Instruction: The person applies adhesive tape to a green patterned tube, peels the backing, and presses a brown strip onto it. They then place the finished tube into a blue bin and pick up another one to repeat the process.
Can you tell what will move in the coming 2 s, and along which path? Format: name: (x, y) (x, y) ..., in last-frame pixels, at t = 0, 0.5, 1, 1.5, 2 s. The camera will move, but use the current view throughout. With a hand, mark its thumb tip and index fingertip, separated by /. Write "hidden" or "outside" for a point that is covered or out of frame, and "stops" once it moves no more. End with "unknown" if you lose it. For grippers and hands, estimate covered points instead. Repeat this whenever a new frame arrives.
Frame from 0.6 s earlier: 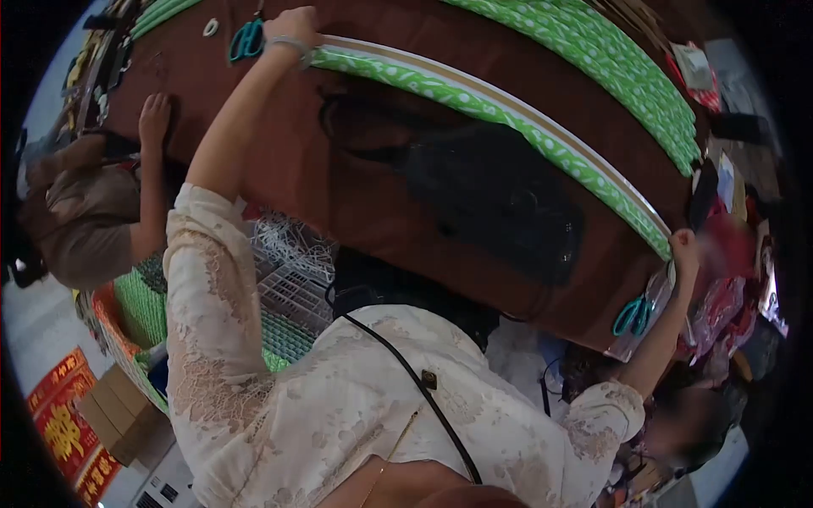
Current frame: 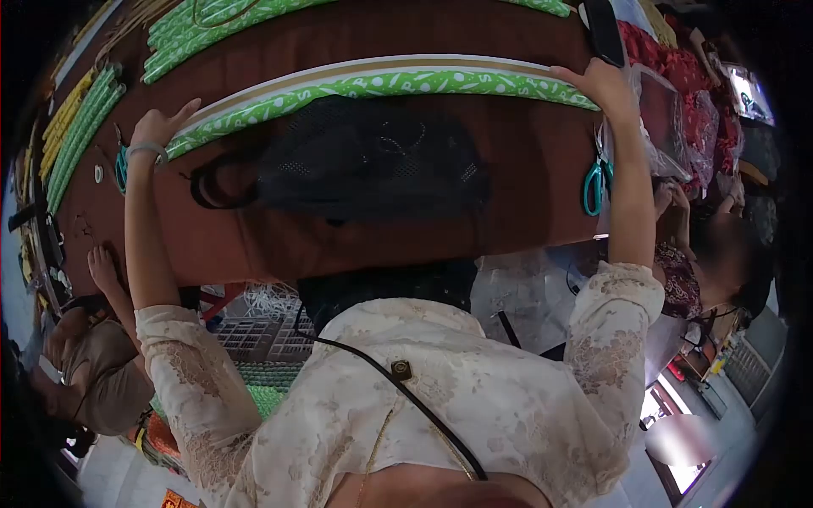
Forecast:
green patterned tube: (379, 85) (383, 82) (375, 82) (354, 83) (359, 83)
long brown strip: (379, 66) (383, 62) (375, 64) (351, 65) (357, 63)
left hand: (195, 108)/(162, 139) (196, 118)/(161, 127) stops
right hand: (552, 74)/(592, 86) (577, 82)/(596, 78) (594, 81)/(602, 78) (424, 55)/(433, 1) (535, 71)/(560, 17)

